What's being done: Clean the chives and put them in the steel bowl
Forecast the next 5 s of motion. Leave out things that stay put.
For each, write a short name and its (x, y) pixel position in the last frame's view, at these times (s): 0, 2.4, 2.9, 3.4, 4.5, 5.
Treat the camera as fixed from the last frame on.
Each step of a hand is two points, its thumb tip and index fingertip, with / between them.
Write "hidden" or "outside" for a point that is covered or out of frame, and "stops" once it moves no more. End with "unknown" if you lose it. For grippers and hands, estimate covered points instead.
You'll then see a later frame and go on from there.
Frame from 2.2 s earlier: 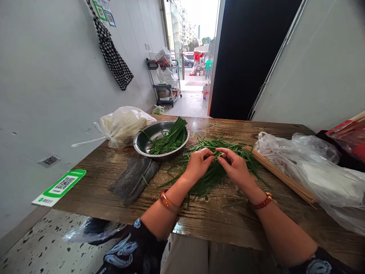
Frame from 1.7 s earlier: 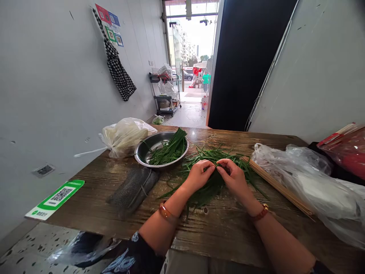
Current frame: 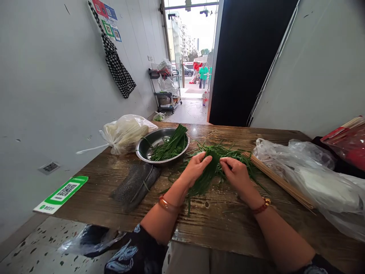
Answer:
right hand: (222, 162)/(217, 162) (192, 146)/(195, 140) (191, 140)/(191, 142) (200, 145)/(199, 139) (206, 163)/(203, 156) (233, 167)/(240, 156)

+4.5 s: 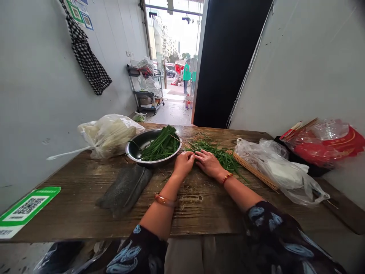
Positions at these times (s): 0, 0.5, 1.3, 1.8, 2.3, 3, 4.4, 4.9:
bunch of skewered chives: (161, 143) (161, 143) (161, 143) (165, 140) (156, 136) (130, 126) (160, 140) (160, 136)
pile of loose chives: (216, 156) (207, 159) (199, 153) (204, 158) (206, 156) (210, 158) (167, 149) (167, 149)
left hand: (193, 155)/(195, 156) (196, 164)/(191, 154) (211, 174)/(209, 170) (169, 145)/(159, 132) unknown
right hand: (197, 162)/(193, 156) (219, 165)/(224, 155) (200, 162)/(203, 152) (205, 159)/(201, 153) (206, 158)/(202, 151) (210, 146)/(210, 145) (229, 151)/(226, 149) (222, 157)/(220, 153)

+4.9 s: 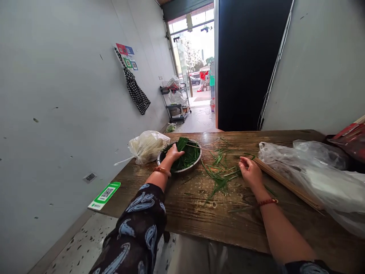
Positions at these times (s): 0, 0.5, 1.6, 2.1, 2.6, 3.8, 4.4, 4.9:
gray cleaning cloth: (157, 189) (157, 189) (157, 189) (162, 181) (186, 194) (215, 185) stops
bundle of bamboo skewers: (287, 183) (287, 183) (287, 183) (287, 183) (287, 183) (270, 166) (320, 150) (343, 169)
bunch of skewered chives: (181, 144) (180, 139) hidden (120, 188) stops
right hand: (240, 163)/(239, 159) (239, 163)/(239, 159) (237, 169)/(236, 165) (236, 165)/(234, 160) (191, 226)/(201, 186) (263, 173)/(261, 164) (325, 170)/(324, 156) (336, 173)/(331, 159)

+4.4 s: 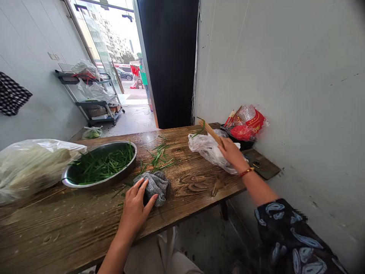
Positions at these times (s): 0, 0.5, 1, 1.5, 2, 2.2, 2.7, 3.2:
gray cleaning cloth: (154, 186) (155, 187) (154, 189) (155, 191) (155, 191) (157, 191) (147, 194) (148, 193)
bundle of bamboo skewers: (216, 136) (225, 145) (235, 151) stops
clear plastic bag with white block: (212, 151) (212, 151) (223, 153) (222, 156) stops
left hand: (155, 195)/(149, 181) (155, 195)/(149, 181) (154, 196)/(149, 181) (153, 197)/(149, 182) (154, 198)/(150, 183) (155, 199)/(149, 184) (139, 202)/(139, 187) (119, 203)/(117, 195)
right hand: (219, 148)/(218, 140) (224, 148)/(221, 141) (206, 156)/(205, 156) (210, 145)/(210, 145) (210, 133)/(208, 133) (176, 145)/(173, 145) (143, 207)/(135, 184) (152, 192)/(139, 189)

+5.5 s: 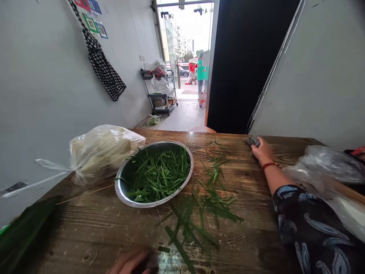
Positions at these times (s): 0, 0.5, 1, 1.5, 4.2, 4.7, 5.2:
gray cleaning cloth: (253, 142) (203, 164) (214, 175) (228, 189) (239, 191) outside outside
right hand: (251, 146)/(254, 139) (209, 170)/(202, 159) unknown

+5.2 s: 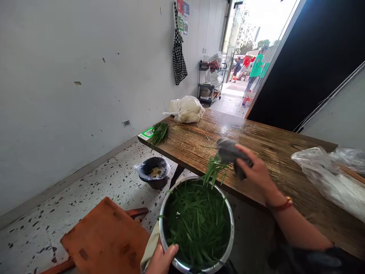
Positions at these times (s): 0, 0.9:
steel bowl: (203, 220) (203, 207)
gray cleaning cloth: (231, 155) (218, 173)
pile of loose chives: (203, 220) (203, 208)
right hand: (239, 162)/(237, 149) (227, 179)/(220, 165)

